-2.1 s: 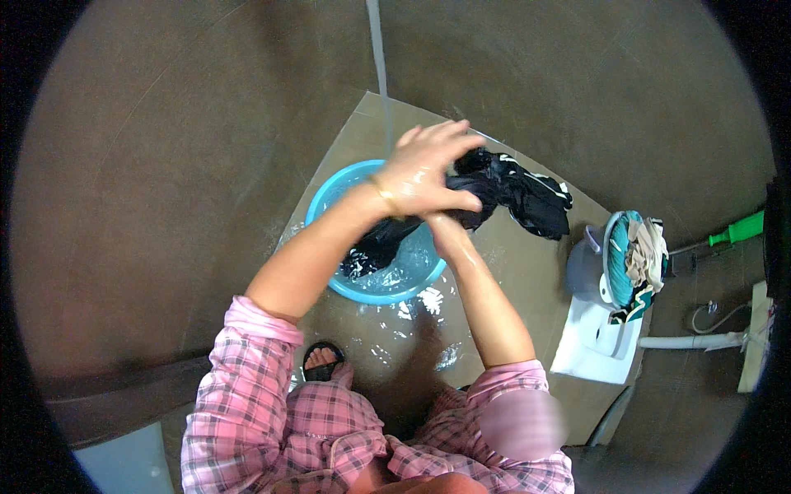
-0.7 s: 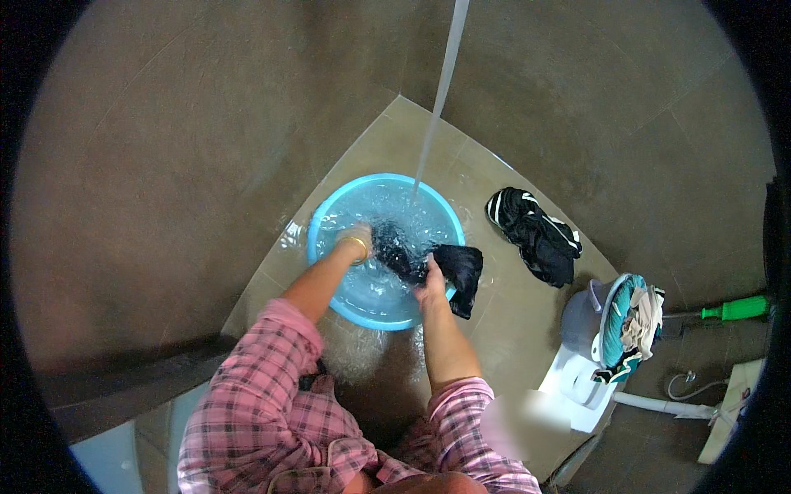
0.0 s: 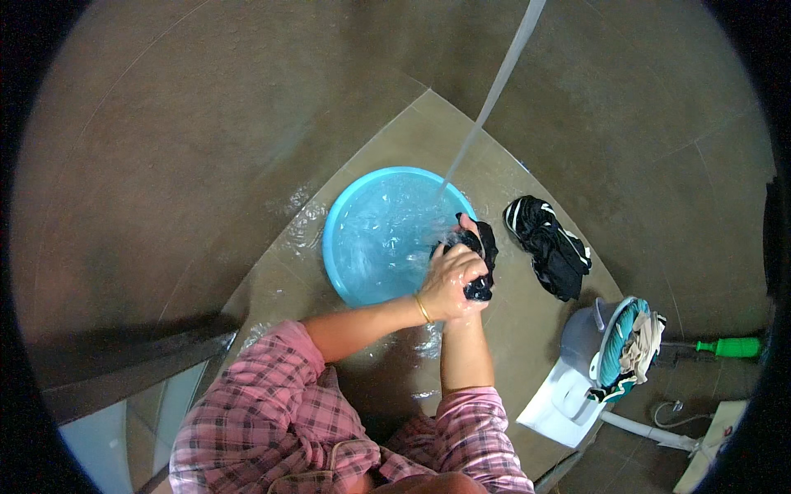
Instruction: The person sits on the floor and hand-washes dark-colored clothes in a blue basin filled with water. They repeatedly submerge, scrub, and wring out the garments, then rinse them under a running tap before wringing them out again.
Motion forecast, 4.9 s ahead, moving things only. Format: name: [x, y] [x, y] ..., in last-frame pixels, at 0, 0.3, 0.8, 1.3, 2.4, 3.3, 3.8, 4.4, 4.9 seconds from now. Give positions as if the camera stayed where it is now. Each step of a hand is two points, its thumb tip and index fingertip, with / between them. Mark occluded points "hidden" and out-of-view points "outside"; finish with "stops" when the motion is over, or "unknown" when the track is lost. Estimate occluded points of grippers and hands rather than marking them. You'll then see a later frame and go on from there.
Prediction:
plain black garment: [480, 251] [465, 248] [423, 251] [462, 238] [253, 256] [283, 255] [338, 261] [362, 297] [350, 312]
blue plastic basin: [400, 241] [400, 241] [400, 241] [400, 241] [403, 246] [454, 245] [532, 333] [505, 261] [431, 187]
left hand: [483, 301]/[482, 277] [443, 234]/[437, 218] [378, 274]/[399, 254] [401, 269]/[407, 250] [167, 282]/[190, 191] [283, 271]/[288, 242] [335, 279]/[348, 255] [353, 298]/[369, 289] [347, 291]/[356, 292]
right hand: [464, 242]/[459, 234] [447, 229]/[436, 228] [406, 257]/[413, 271] [491, 218]/[497, 203] [412, 306]/[409, 308] [514, 260]/[516, 261] [547, 341]/[550, 346] [555, 295]/[555, 296] [497, 262]/[492, 243]

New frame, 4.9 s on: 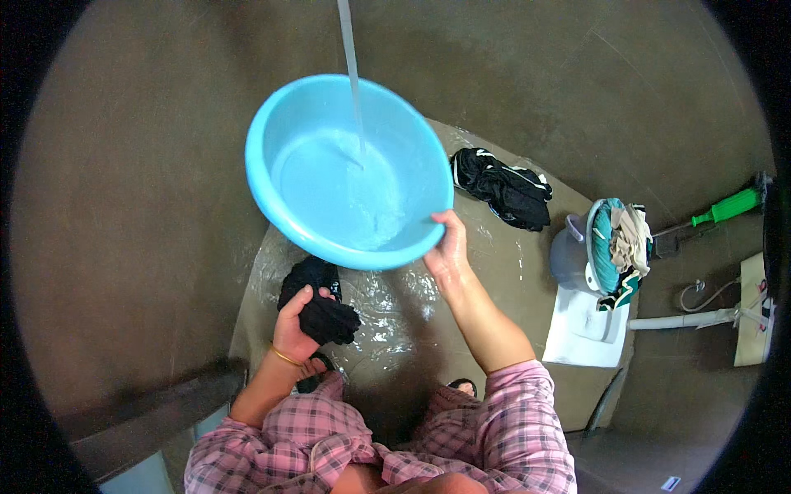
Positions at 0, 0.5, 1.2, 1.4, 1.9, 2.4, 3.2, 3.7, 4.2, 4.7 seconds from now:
plain black garment: [319, 305] [320, 298] [352, 310] [378, 321] [499, 271] [488, 285] [479, 280] [544, 277] [484, 307] [507, 284]
blue plastic basin: [350, 173] [428, 129] [367, 192] [360, 199] [352, 199] stops
left hand: [308, 287]/[317, 286] [315, 288]/[326, 283] [353, 325]/[371, 321] [382, 341]/[395, 337] [517, 233]/[524, 242] [501, 307]/[479, 267] [453, 347]/[472, 288] [450, 245]/[443, 266] [473, 313]/[489, 348] [468, 244]/[482, 261]
right hand: [434, 212]/[426, 198] [425, 198]/[436, 204] [407, 224]/[407, 221] [389, 244]/[381, 253] [508, 287]/[482, 315] [520, 279]/[484, 255] [511, 276]/[466, 243] [540, 288]/[532, 252] [467, 354]/[452, 326] [475, 293]/[487, 260]

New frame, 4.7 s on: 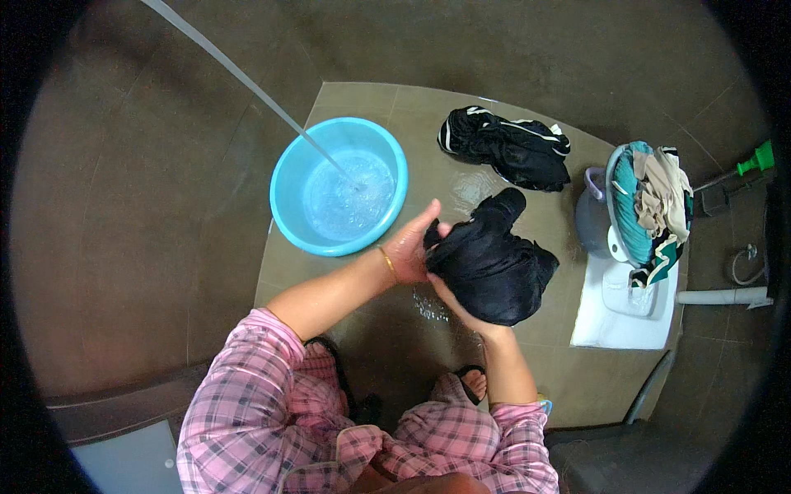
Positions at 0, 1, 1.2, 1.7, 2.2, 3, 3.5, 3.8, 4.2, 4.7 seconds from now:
plain black garment: [491, 263] [464, 229] [442, 279] [430, 290] [440, 252] [483, 284] [480, 274] [466, 286] [457, 293] [447, 312]
left hand: [446, 218]/[469, 235] [458, 327]/[475, 329] [439, 369]/[447, 368] [419, 364]/[427, 364] [431, 218]/[466, 244] [470, 276]/[498, 274] [492, 292]/[498, 293] [485, 305]/[484, 312] [467, 271]/[476, 267] [466, 273]/[496, 277]
right hand: [440, 276]/[448, 236] [429, 237]/[429, 254] [401, 299]/[406, 311] [401, 303]/[399, 308] [439, 241]/[435, 256] [514, 252]/[473, 231] [479, 238]/[472, 244] [453, 262]/[457, 258] [464, 258]/[469, 250] [502, 232]/[466, 233]

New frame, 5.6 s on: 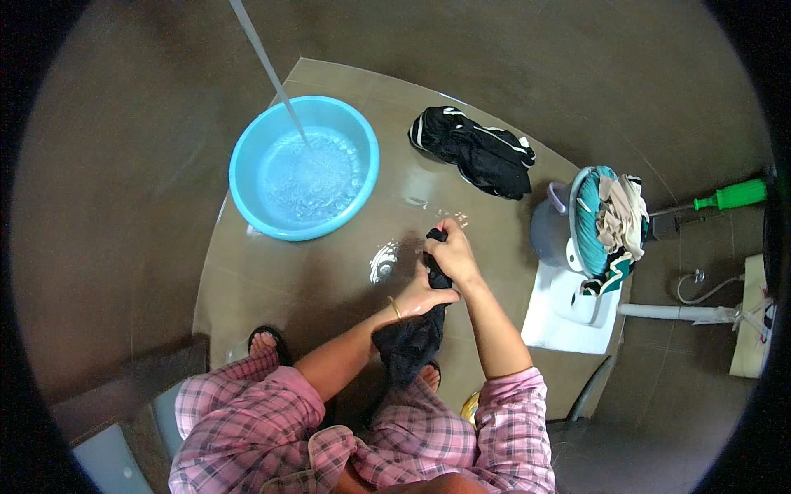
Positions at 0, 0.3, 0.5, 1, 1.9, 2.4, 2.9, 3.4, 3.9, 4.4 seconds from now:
plain black garment: [420, 321] [395, 321] [401, 327] [425, 341] [384, 203] [315, 133] [306, 177] [321, 163] [293, 124] [236, 120]
left hand: [458, 288]/[451, 272] [450, 286]/[470, 288] [450, 286]/[502, 294] [482, 325]/[486, 317] [414, 218]/[405, 197] [324, 157]/[313, 125] [313, 183]/[335, 151] [342, 180]/[346, 174] [242, 117]/[245, 114] [190, 93]/[181, 73]
right hand: [428, 243]/[434, 233] [418, 265]/[408, 253] [513, 275]/[462, 264] [466, 243]/[474, 265] [464, 168]/[434, 167] [319, 251]/[313, 226] [337, 211]/[339, 204] [346, 161]/[359, 156] [418, 97]/[427, 95] [393, 82]/[378, 78]

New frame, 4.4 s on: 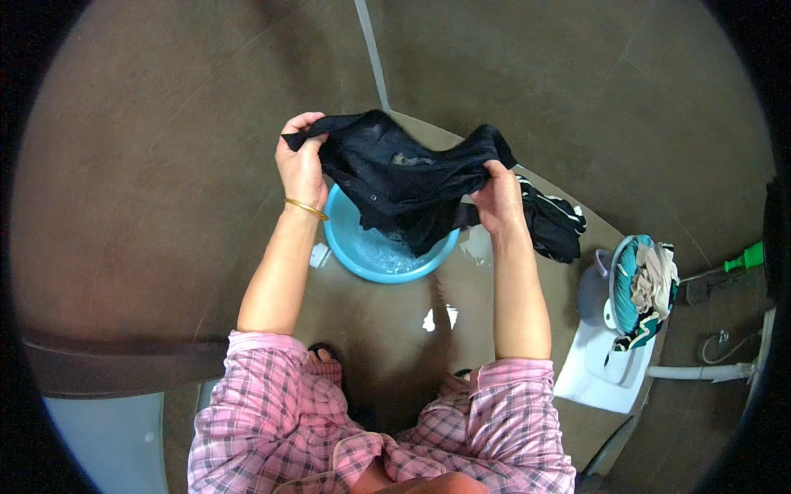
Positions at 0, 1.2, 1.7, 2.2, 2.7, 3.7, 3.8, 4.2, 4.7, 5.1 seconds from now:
plain black garment: [402, 182] [392, 193] [380, 219] [380, 219] [383, 233] [387, 215] [380, 215] [370, 213] [385, 220] [380, 211]
left hand: [323, 135]/[318, 116] [349, 183]/[337, 176] [342, 245]/[323, 227] [355, 225]/[348, 197] [390, 258]/[384, 255] [424, 251]/[408, 238] [414, 244]/[405, 239] [406, 232]/[403, 230] [402, 236]/[400, 240] [418, 235]/[410, 227]
right hand: [485, 160]/[473, 154] [433, 171]/[447, 150] [441, 243]/[457, 236] [447, 268]/[461, 257] [420, 236]/[441, 220] [455, 169]/[462, 173] [464, 163]/[472, 164] [447, 160]/[455, 161] [458, 174]/[464, 176] [468, 167]/[469, 173]

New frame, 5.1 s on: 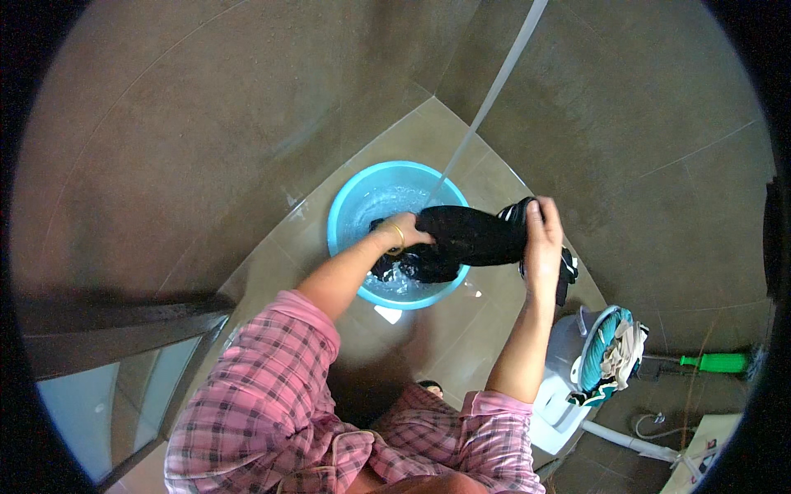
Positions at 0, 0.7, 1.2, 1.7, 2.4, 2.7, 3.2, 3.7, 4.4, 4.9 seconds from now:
plain black garment: [451, 237] [400, 221] [408, 251] [546, 243] [446, 250] [425, 242] [404, 237] [395, 243] [417, 209] [449, 231]
left hand: [429, 238]/[420, 225] [389, 240]/[374, 223] [372, 212]/[374, 206] [352, 64]/[403, 89] [387, 177]/[374, 166] [383, 228]/[399, 199] [369, 224]/[379, 202] [368, 194]/[362, 195] [364, 21]/[395, 46] [371, 159]/[351, 155]
right hand: [527, 205]/[522, 209] [406, 249]/[412, 221] [421, 265]/[420, 254] [589, 245]/[603, 199] [463, 233]/[471, 222] [405, 250]/[416, 220] [386, 249]/[400, 224] [399, 238]/[405, 238] [387, 248]/[384, 225] [407, 224]/[400, 226]

